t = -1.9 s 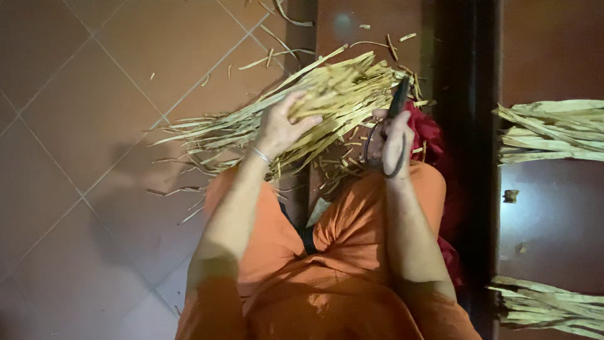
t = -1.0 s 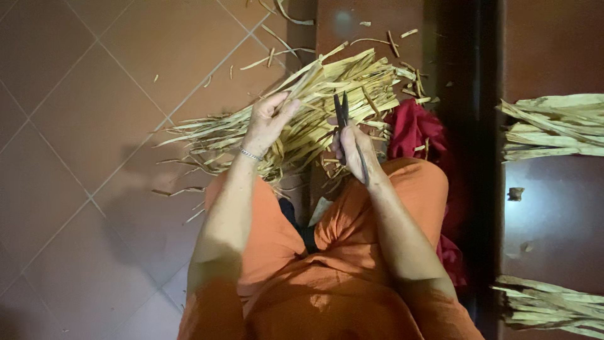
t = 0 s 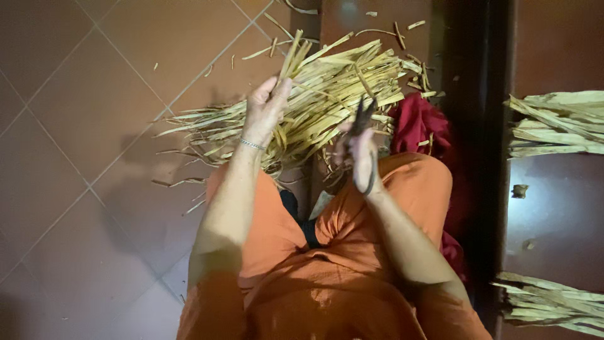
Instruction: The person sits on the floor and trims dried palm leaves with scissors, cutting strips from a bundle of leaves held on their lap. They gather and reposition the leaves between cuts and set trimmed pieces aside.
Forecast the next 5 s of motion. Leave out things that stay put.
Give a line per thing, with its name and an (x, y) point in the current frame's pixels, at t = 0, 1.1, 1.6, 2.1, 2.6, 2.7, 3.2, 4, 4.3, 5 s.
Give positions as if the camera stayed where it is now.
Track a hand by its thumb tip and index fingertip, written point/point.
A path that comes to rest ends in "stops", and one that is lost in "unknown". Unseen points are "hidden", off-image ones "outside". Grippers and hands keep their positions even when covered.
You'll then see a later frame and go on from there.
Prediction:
black metal scissors: (361, 130) (347, 125) (370, 116) (378, 119) (358, 121) (350, 122) (351, 124) stops
bunch of dried leaf strips: (279, 91) (275, 92) (278, 93) (288, 95) (271, 90) (281, 94) (330, 122) (447, 107) (503, 123) outside
left hand: (287, 83)/(294, 84) (283, 82)/(293, 86) (287, 87)/(294, 95) (294, 89)/(294, 101) (268, 74)/(275, 77) (278, 81)/(288, 74) (329, 123)/(322, 77) (318, 147)/(315, 124) (332, 152)/(333, 134) (590, 135)/(588, 101)
right hand: (373, 132)/(340, 128) (367, 121)/(329, 122) (389, 112)/(353, 119) (406, 108)/(366, 115) (350, 127)/(365, 115) (343, 137)/(360, 115) (340, 125)/(332, 127) outside outside unknown

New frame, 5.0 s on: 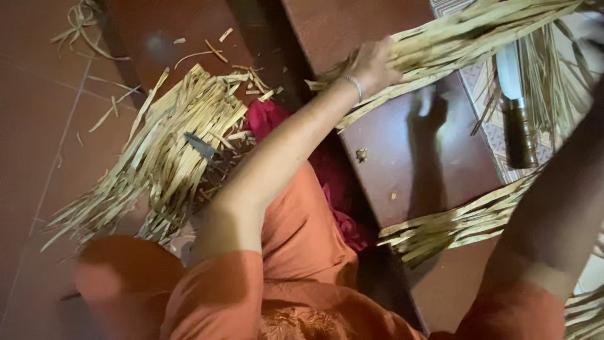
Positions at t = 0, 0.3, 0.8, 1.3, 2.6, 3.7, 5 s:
black metal scissors: (213, 157) (213, 157) (213, 157) (213, 157) (221, 133) (235, 137) (224, 141)
bunch of dried leaf strips: (467, 38) (450, 48) (411, 57) hidden hidden hidden hidden
left hand: (403, 75)/(390, 46) (396, 75)/(379, 45) (205, 121)/(210, 116) (132, 119)/(135, 115) (175, 127)/(178, 123) (169, 150)/(171, 147) (168, 100)/(164, 107)

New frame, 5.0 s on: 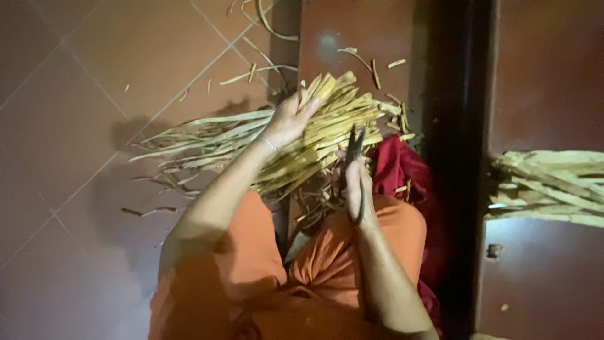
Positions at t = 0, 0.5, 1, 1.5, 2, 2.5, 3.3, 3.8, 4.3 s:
black metal scissors: (353, 162) (336, 180) (336, 180) (329, 187) (332, 184) (333, 182) (337, 180) (341, 179) (374, 164)
bunch of dried leaf strips: (302, 111) (298, 169) (303, 166) (302, 162) (305, 165) (307, 165) (307, 166) (308, 170) (299, 107)
left hand: (320, 100)/(311, 103) (322, 167)/(323, 167) (322, 164)/(323, 165) (319, 158)/(319, 160) (322, 160)/(325, 160) (325, 161)/(325, 161) (327, 165)/(324, 169) (330, 172)/(327, 176) (321, 102)/(315, 102)
right hand: (354, 163)/(340, 154) (337, 187)/(327, 176) (335, 186)/(327, 173) (332, 192)/(319, 179) (333, 191)/(326, 178) (331, 191)/(336, 167) (335, 187)/(334, 173) (353, 175)/(337, 174) (382, 159)/(362, 152)

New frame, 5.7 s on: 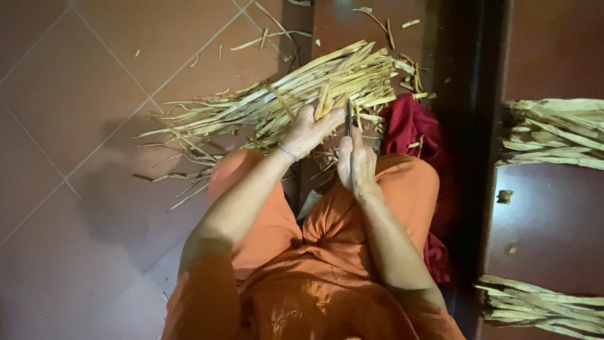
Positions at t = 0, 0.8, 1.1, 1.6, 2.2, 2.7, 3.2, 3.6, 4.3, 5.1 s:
black metal scissors: (349, 132) (387, 127) (390, 125) (388, 125) (360, 121) (355, 131) (351, 130) (352, 131) (350, 134) (340, 149)
bunch of dried leaf strips: (319, 113) (307, 98) (315, 65) (330, 58) (314, 107) (318, 114) (320, 116) (321, 114) (318, 114) (307, 135)
left hand: (341, 114)/(336, 116) (326, 89)/(325, 96) (338, 58)/(326, 62) (343, 55)/(335, 49) (334, 108)/(331, 106) (337, 114)/(333, 113) (337, 114)/(329, 118) (339, 113)/(335, 115) (338, 116)/(339, 116) (326, 128)/(329, 127)
right hand: (346, 139)/(348, 129) (409, 124)/(371, 123) (418, 121)/(379, 118) (411, 120)/(374, 117) (358, 123)/(350, 117) (348, 135)/(352, 119) (348, 136)/(345, 134) (348, 137)/(346, 128) (346, 144)/(349, 125) (336, 154)/(337, 139)

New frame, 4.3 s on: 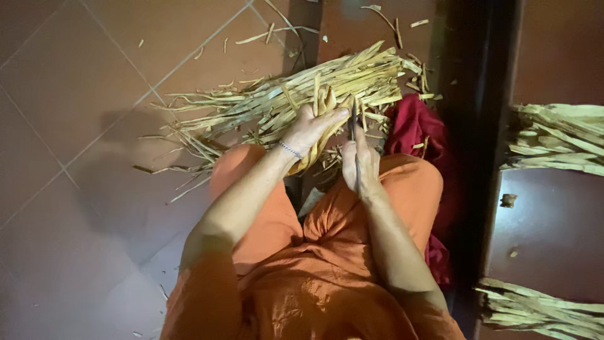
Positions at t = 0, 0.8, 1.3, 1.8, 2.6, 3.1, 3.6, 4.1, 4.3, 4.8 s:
black metal scissors: (355, 132) (344, 147) (343, 147) (353, 140) (433, 136) (374, 129) (360, 140) (343, 143) stops
bunch of dried leaf strips: (323, 111) (311, 132) (312, 133) (308, 140) (314, 135) (321, 145) (302, 126) (299, 127) (304, 131) (306, 132)
left hand: (344, 114)/(344, 114) (331, 126)/(334, 124) (332, 133)/(335, 128) (326, 134)/(320, 140) (329, 125)/(332, 113) (335, 158)/(324, 155) (322, 125)/(322, 119) (320, 127)/(318, 122) (326, 134)/(322, 128) (328, 134)/(320, 132)
right hand: (350, 142)/(354, 123) (340, 152)/(342, 138) (338, 152)/(340, 136) (365, 139)/(345, 139) (462, 136)/(420, 122) (354, 129)/(362, 118) (332, 153)/(345, 134) (339, 151)/(333, 140) (341, 151)/(336, 147) (346, 149)/(336, 150)

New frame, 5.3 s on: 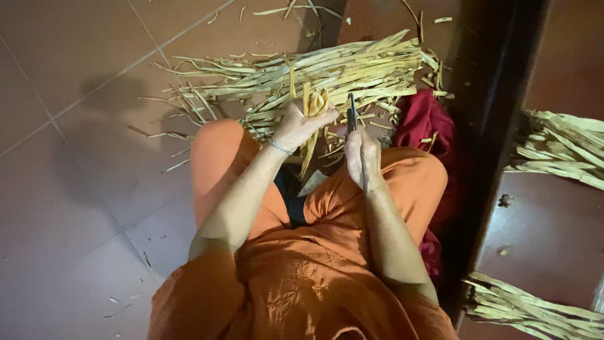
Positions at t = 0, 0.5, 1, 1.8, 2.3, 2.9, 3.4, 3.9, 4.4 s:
black metal scissors: (354, 128) (434, 123) (427, 122) (418, 110) (362, 103) (339, 115) (342, 119) (348, 114) (374, 100)
bunch of dried leaf strips: (314, 110) (269, 95) (316, 102) (342, 110) (323, 96) (305, 92) (308, 93) (312, 95) (311, 100)
left hand: (335, 115)/(331, 112) (290, 91)/(292, 95) (333, 91)/(328, 99) (358, 121)/(352, 115) (340, 104)/(335, 101) (330, 96)/(325, 87) (331, 96)/(323, 99) (336, 102)/(328, 102) (334, 105)/(331, 103)
right hand: (357, 131)/(345, 135) (463, 117)/(421, 110) (418, 117)/(420, 112) (394, 110)/(406, 102) (334, 114)/(351, 100) (338, 119)/(331, 120) (339, 122)/(334, 115) (346, 119)/(335, 118) (363, 99)/(372, 102)

